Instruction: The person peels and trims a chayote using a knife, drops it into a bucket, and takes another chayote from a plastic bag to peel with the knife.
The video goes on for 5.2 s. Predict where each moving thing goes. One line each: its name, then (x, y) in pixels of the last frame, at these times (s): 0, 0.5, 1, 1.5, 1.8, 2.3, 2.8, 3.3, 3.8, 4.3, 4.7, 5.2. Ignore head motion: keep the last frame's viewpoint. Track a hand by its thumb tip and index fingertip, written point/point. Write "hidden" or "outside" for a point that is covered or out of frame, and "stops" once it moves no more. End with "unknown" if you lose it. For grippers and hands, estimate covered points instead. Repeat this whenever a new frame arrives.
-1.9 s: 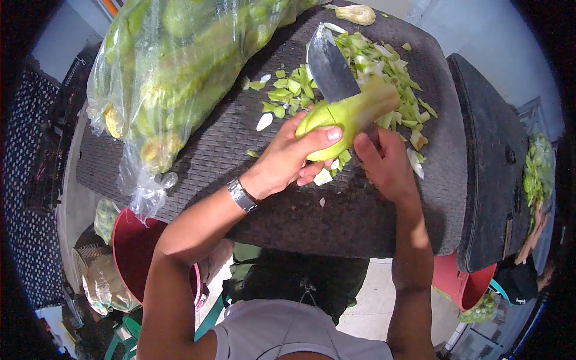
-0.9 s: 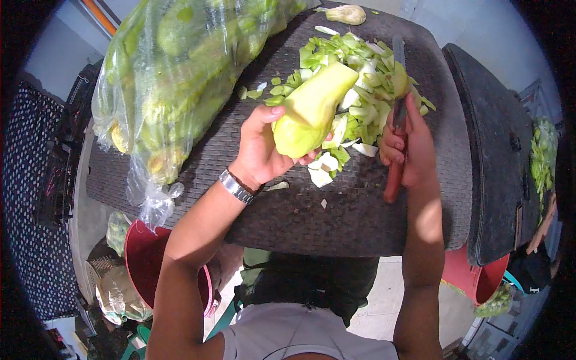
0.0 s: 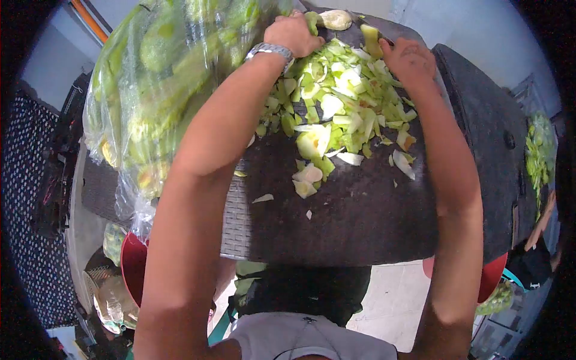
large knife with red-brown handle: (382, 38) (387, 38) (377, 68) (420, 83) (407, 91) (406, 83) (383, 52) (359, 79) (314, 114) (298, 117) (337, 83) (337, 86)
green chayote: (311, 22) (322, 27) (306, 35) stops
yellow-green chayote with brown blemish: (109, 149) (109, 149) (109, 149) (110, 141) (106, 140) (85, 206) (303, 146) (316, 123) (307, 132) (303, 138) (300, 136) (300, 128)
left hand: (322, 41)/(293, 19) (319, 43)/(304, 22) (291, 251)/(290, 227) (118, 152)/(113, 157) (112, 144)/(104, 141) (75, 215)/(79, 204) (315, 151)/(327, 136) (318, 142)/(322, 113) (309, 168)/(314, 126) (302, 167)/(308, 134) (312, 168)/(310, 115) (275, 100)/(315, 106)
right hand: (379, 41)/(405, 49) (393, 52)/(406, 61) (383, 114)/(394, 106) (415, 114)/(428, 115) (405, 119)/(420, 120) (406, 114)/(420, 116) (374, 94)/(386, 93) (361, 114)/(381, 115) (325, 161)/(351, 106) (326, 159)/(343, 116) (365, 111)/(359, 111) (358, 111)/(355, 114)

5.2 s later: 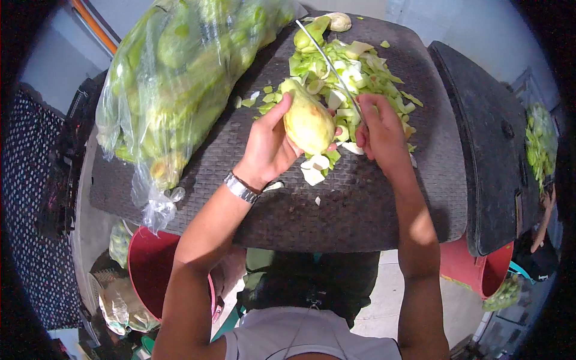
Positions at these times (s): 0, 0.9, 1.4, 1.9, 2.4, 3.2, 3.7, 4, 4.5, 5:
large knife with red-brown handle: (339, 79) (333, 84) (302, 121) (301, 117) (361, 77) (313, 88) (308, 94) (292, 140) (346, 95) (294, 131)
yellow-green chayote with brown blemish: (307, 119) (318, 115) (321, 109) (320, 105) (317, 113) (314, 125) (304, 127) (307, 118) (306, 133) (307, 116)
left hand: (285, 91)/(321, 97) (341, 155)/(327, 127) (321, 143)/(321, 122) (318, 146)/(312, 117) (340, 147)/(328, 112) (327, 155)/(313, 115) (317, 139)/(322, 119) (287, 135)/(310, 126) (314, 170)/(325, 118) (307, 132)/(312, 122)
right hand: (359, 100)/(357, 105) (329, 121)/(349, 124) (314, 152)/(349, 139) (321, 143)/(353, 134) (380, 92)/(372, 132) (340, 123)/(357, 127) (331, 126)/(352, 131) (319, 159)/(347, 143) (358, 110)/(376, 125) (321, 153)/(344, 141)

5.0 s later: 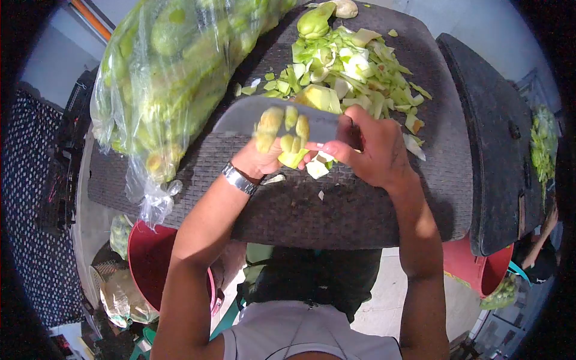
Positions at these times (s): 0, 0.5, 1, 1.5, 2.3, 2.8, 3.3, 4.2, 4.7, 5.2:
large knife with red-brown handle: (297, 122) (331, 96) (318, 91) (317, 89) (346, 82) (344, 105) (364, 94) (370, 60) (286, 141) (281, 143)
yellow-green chayote with brown blemish: (311, 106) (302, 120) (304, 110) (311, 116) (333, 229) (328, 169) (312, 120) (293, 83) (309, 105) (308, 104)
left hand: (310, 124)/(317, 113) (305, 157)/(319, 116) (324, 133)/(301, 102) (327, 138)/(305, 100) (309, 260)/(343, 218) (322, 202)/(333, 154) (330, 155)/(317, 111) (240, 64)/(291, 67) (284, 92)/(320, 98) (286, 93)/(319, 97)
right hand: (326, 146)/(350, 134) (346, 121)/(368, 117) (336, 122)/(361, 121) (340, 117)/(362, 121) (371, 92)/(386, 116) (372, 94)/(394, 119) (396, 86)/(406, 106) (379, 86)/(381, 115) (304, 171)/(341, 138) (298, 172)/(337, 141)

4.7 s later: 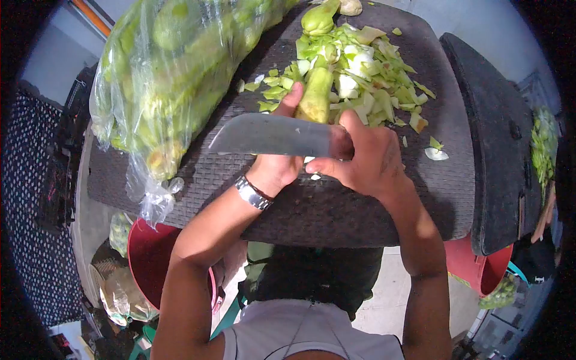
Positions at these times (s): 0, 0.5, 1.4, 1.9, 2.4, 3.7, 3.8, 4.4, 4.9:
large knife with red-brown handle: (292, 138) (287, 140) (318, 94) (309, 113) (322, 104) (345, 93) (391, 64) (283, 131) (328, 82)
yellow-green chayote with brown blemish: (315, 102) (315, 101) (319, 121) (323, 115) (320, 124) (323, 125) (320, 118) (309, 100) (311, 116)
left hand: (291, 88)/(326, 94) (293, 89)/(326, 94) (299, 95)/(316, 99) (297, 95)/(320, 102) (302, 99)/(325, 103) (305, 97)/(333, 106) (302, 94)/(334, 104) (284, 81)/(323, 91) (290, 86)/(321, 94)
right hand: (310, 169)/(348, 135) (304, 170)/(344, 138) (336, 125)/(373, 120) (327, 143)/(361, 127) (339, 134)/(369, 124) (366, 112)/(391, 106) (394, 91)/(412, 104) (307, 162)/(343, 137) (339, 116)/(369, 118)

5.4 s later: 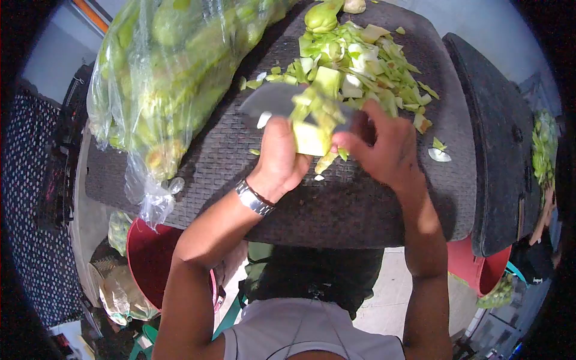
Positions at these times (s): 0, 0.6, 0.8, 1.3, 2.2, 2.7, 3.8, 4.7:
large knife with red-brown handle: (311, 108) (283, 151) (280, 155) (303, 129) (283, 151) (362, 66) (300, 124) (356, 68)
yellow-green chayote with brown blemish: (317, 117) (310, 106) (307, 108) (310, 98) (309, 105) (310, 111) (320, 102) (323, 119)
left hand: (291, 91)/(317, 92) (285, 80)/(339, 91) (285, 82)/(338, 95) (286, 79)/(320, 83) (283, 82)/(328, 100) (292, 82)/(327, 88) (291, 91)/(319, 94) (305, 90)/(333, 97)
right hand: (331, 136)/(363, 125) (307, 178)/(347, 147) (305, 180)/(346, 152) (326, 153)/(358, 132) (304, 176)/(343, 143) (368, 99)/(379, 119) (319, 152)/(355, 135) (367, 105)/(392, 109)

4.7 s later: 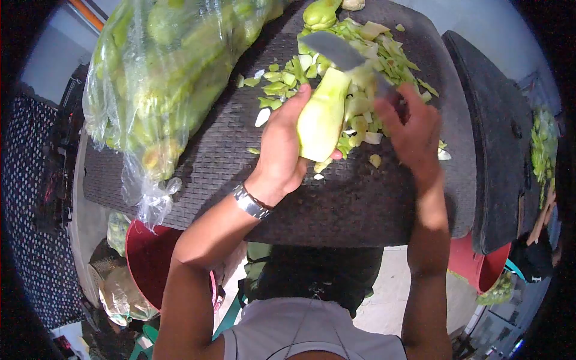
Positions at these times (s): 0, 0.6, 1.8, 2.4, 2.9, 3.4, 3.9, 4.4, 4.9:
large knife with red-brown handle: (356, 65) (375, 53) (283, 149) (309, 99) (281, 154) (283, 149) (281, 145) (332, 69) (314, 106)
yellow-green chayote with brown blemish: (322, 117) (316, 117) (309, 105) (313, 121) (309, 106) (308, 104) (310, 102) (309, 112) (311, 117)
left hand: (304, 87)/(333, 95) (298, 85)/(334, 96) (283, 83)/(334, 101) (288, 87)/(318, 87) (281, 87)/(330, 98) (279, 83)/(326, 93) (288, 83)/(329, 92) (285, 83)/(314, 80) (283, 90)/(312, 86)
right hand: (368, 103)/(392, 107) (379, 91)/(396, 105) (306, 176)/(345, 141) (327, 137)/(364, 125) (304, 180)/(346, 147) (307, 171)/(348, 144) (309, 172)/(343, 141) (350, 115)/(376, 116) (337, 134)/(372, 121)

